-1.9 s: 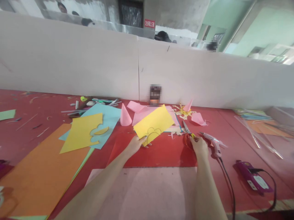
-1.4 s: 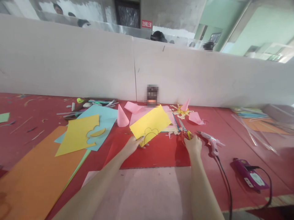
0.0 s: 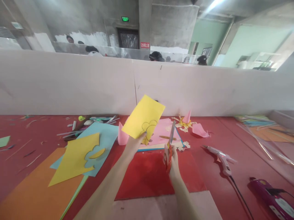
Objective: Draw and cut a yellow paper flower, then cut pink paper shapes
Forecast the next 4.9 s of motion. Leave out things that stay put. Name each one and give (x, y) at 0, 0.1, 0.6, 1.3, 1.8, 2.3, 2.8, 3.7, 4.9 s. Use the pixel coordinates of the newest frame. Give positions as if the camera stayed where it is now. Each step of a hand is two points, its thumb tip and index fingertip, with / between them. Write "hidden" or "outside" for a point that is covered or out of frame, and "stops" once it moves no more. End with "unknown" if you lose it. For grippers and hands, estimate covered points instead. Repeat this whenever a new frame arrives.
yellow paper with flower drawing: (144, 118) (143, 115) (153, 121) (153, 124) (154, 124) (153, 124) (152, 123) (150, 121) (151, 121)
scissors with red and yellow handles: (170, 144) (164, 146) (165, 147) (166, 146) (166, 146) (166, 146) (166, 147) (162, 149) (160, 150)
left hand: (150, 132)/(148, 129) (147, 130)/(146, 126) (155, 137)/(153, 130) (153, 139)/(151, 130) (155, 139)/(153, 132) (154, 140)/(151, 132) (153, 138)/(152, 132) (146, 134)/(147, 132) (151, 136)/(152, 143)
right hand: (167, 147)/(167, 151) (160, 150)/(161, 154) (162, 149)/(160, 154) (164, 148)/(162, 155) (163, 148)/(161, 155) (163, 148)/(162, 154) (162, 148)/(163, 155) (159, 150)/(161, 158) (156, 154)/(159, 159)

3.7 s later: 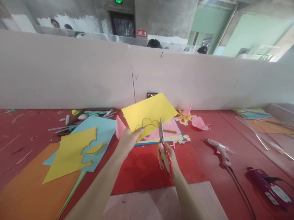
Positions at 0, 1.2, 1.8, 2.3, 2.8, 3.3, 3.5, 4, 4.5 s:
yellow paper with flower drawing: (149, 114) (150, 114) (152, 117) (154, 116) (156, 116) (156, 116) (156, 117) (156, 119) (157, 122)
scissors with red and yellow handles: (162, 142) (160, 143) (161, 143) (161, 143) (159, 145) (159, 145) (158, 145) (157, 147) (156, 148)
left hand: (146, 128)/(146, 125) (151, 129)/(152, 137) (152, 132)/(152, 145) (151, 132)/(151, 142) (148, 129)/(148, 139) (147, 128)/(147, 137) (146, 128)/(146, 135) (143, 126)/(145, 132) (141, 125)/(141, 131)
right hand: (159, 144)/(161, 152) (156, 148)/(159, 153) (159, 146)/(156, 151) (158, 146)/(157, 151) (157, 148)/(159, 155) (156, 148)/(159, 155) (154, 150)/(159, 156) (153, 150)/(158, 157) (151, 153)/(156, 157)

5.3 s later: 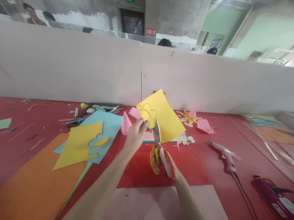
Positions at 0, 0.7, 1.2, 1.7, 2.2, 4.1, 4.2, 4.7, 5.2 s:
yellow paper with flower drawing: (161, 117) (163, 119) (164, 119) (164, 120) (164, 122) (158, 122) (155, 120) (156, 116) (159, 116)
scissors with red and yellow handles: (159, 145) (161, 143) (162, 144) (162, 144) (161, 145) (159, 146) (160, 145) (164, 141) (165, 141)
left hand: (148, 122)/(149, 127) (152, 126)/(150, 133) (152, 125)/(152, 132) (152, 125)/(150, 132) (151, 125)/(149, 132) (147, 121)/(144, 123) (149, 122)/(147, 123) (154, 128)/(154, 131) (156, 128)/(155, 131)
right hand: (160, 149)/(154, 159) (160, 148)/(158, 156) (159, 148)/(159, 155) (159, 148)/(162, 155) (157, 150)/(162, 156) (155, 152)/(161, 157) (157, 150)/(161, 156) (164, 146)/(160, 153) (165, 146)/(162, 155)

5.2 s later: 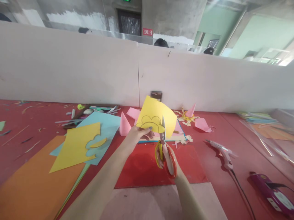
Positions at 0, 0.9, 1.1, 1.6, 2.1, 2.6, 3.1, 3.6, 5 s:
left hand: (154, 128)/(153, 131) (157, 131)/(157, 134) (155, 128)/(157, 133) (157, 134)/(158, 138) (155, 129)/(155, 142) (157, 132)/(157, 141) (157, 132)/(158, 140) (156, 131)/(157, 139) (151, 126)/(151, 131)

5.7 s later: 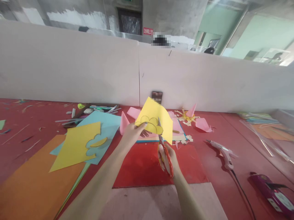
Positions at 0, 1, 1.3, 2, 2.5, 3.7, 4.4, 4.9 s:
yellow paper with flower drawing: (156, 119) (154, 115) (136, 103) (155, 114) (159, 116) (163, 120) stops
scissors with red and yellow handles: (162, 142) (161, 143) (157, 147) (159, 145) (163, 142) stops
left hand: (149, 124)/(149, 129) (150, 123)/(150, 122) (132, 114)/(133, 113) (143, 120)/(144, 120) (150, 125)/(150, 129) (152, 125)/(152, 131) stops
right hand: (159, 144)/(163, 154) (157, 148)/(159, 154) (156, 153)/(158, 159) (161, 150)/(157, 158) (163, 146)/(160, 154) stops

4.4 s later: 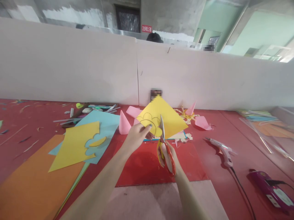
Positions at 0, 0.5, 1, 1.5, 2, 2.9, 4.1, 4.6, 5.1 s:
yellow paper with flower drawing: (162, 119) (162, 119) (162, 120) (161, 120) (160, 121) (155, 122) (159, 123) (158, 124) (156, 124)
scissors with red and yellow handles: (164, 140) (163, 140) (162, 141) (161, 141) (160, 142) (159, 143) (160, 142) (159, 143) (158, 144)
left hand: (152, 126)/(153, 130) (152, 125)/(152, 131) (151, 125)/(151, 129) (149, 124)/(150, 127) (146, 122)/(147, 127) (142, 119)/(135, 127) (145, 123)/(138, 130) (145, 122)/(140, 130) (143, 121)/(140, 127)
right hand: (161, 143)/(160, 152) (161, 143)/(161, 152) (160, 143)/(161, 151) (159, 144)/(161, 152) (158, 145)/(161, 153) (156, 146)/(161, 154) (158, 147)/(160, 153) (157, 147)/(161, 154) (156, 149)/(160, 155)

